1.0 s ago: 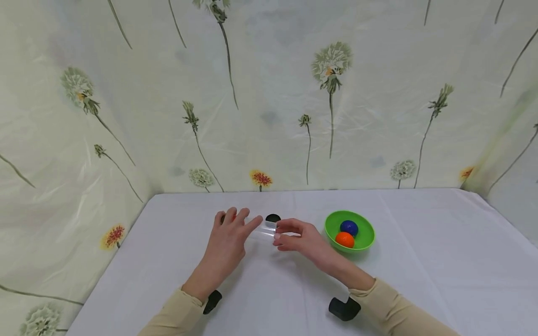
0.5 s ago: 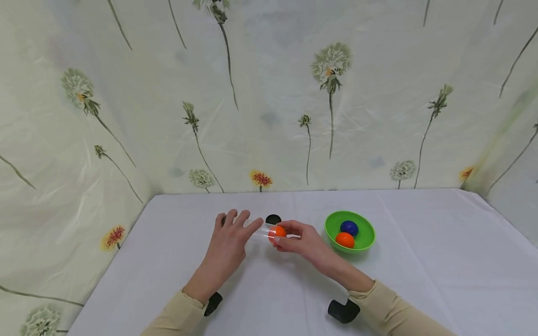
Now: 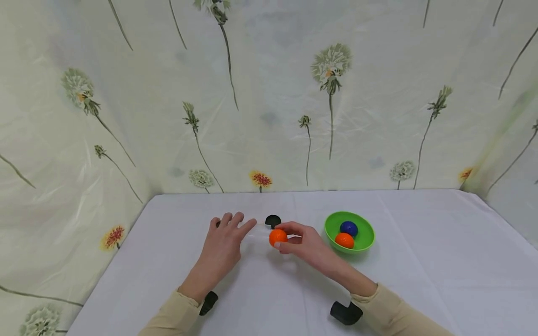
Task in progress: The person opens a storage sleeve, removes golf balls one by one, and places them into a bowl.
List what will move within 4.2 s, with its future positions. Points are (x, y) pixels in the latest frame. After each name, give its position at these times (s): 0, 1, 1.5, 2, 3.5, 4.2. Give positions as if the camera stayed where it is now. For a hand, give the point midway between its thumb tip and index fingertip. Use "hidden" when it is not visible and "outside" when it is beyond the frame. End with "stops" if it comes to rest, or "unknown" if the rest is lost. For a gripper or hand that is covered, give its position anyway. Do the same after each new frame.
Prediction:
clear plastic storage sleeve: (245, 230) (241, 229) (240, 228) (240, 229) (234, 231) (235, 223)
orange golf ball: (278, 238) (314, 211) (340, 209) (341, 221) (335, 232) (335, 232)
right hand: (285, 234) (321, 208) (344, 206) (346, 220) (342, 219) (337, 213)

